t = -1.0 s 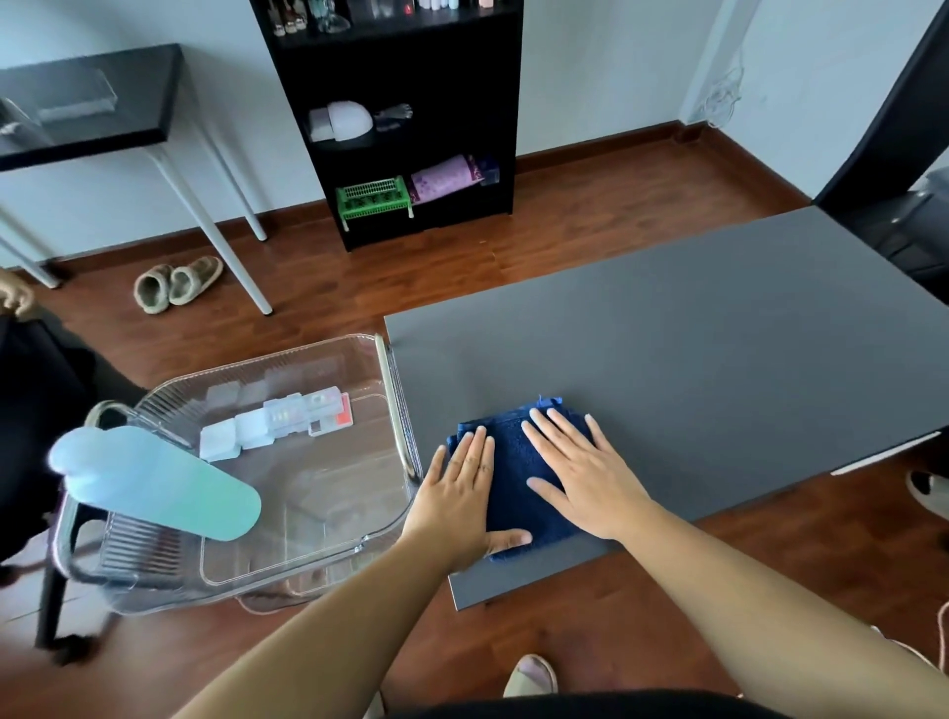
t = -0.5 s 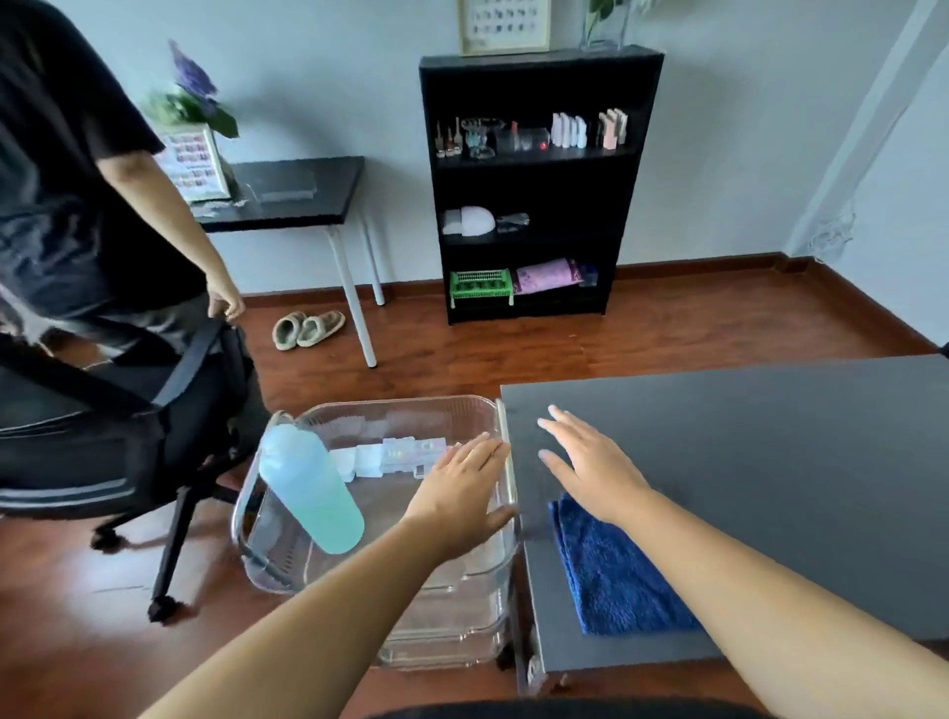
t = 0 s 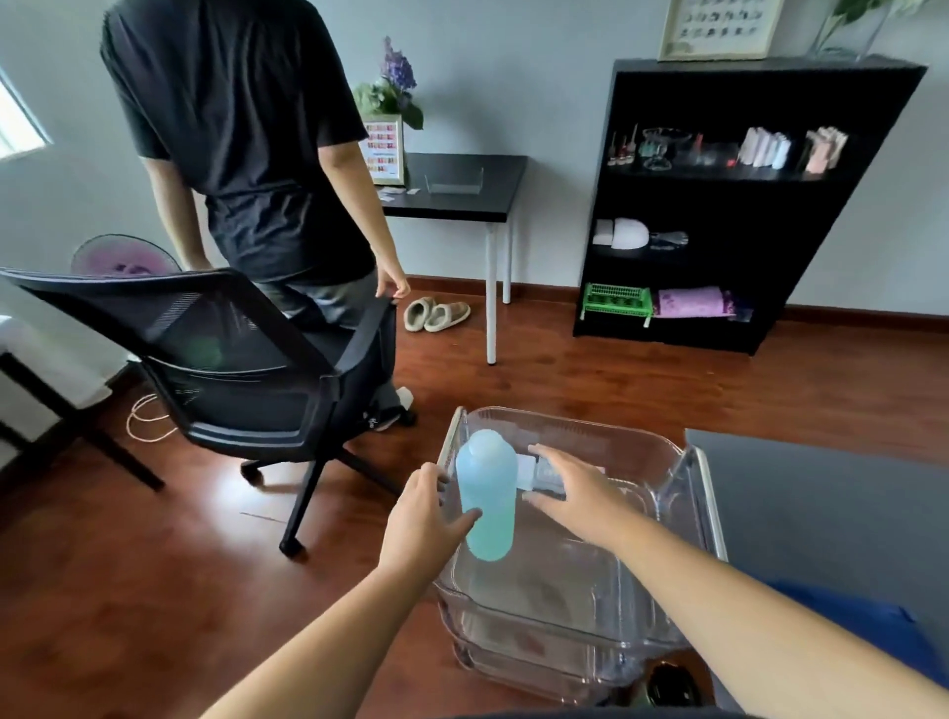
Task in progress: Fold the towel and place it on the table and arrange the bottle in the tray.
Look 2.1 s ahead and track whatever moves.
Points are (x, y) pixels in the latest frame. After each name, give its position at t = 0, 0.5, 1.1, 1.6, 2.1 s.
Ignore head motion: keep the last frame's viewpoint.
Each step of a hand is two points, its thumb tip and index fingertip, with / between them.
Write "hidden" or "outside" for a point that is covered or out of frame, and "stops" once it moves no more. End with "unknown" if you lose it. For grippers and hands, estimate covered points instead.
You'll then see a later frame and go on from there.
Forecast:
light blue-green plastic bottle: (486, 495) (490, 491) (644, 471) (659, 449) (654, 449)
left hand: (481, 510)/(452, 484) (485, 507)/(483, 446) (642, 480)/(640, 426) (660, 460)/(662, 406) (651, 462)/(652, 397)
right hand: (519, 496)/(528, 444) (501, 509)/(503, 449) (654, 482)/(660, 426) (673, 460)/(678, 411) (669, 462)/(684, 403)

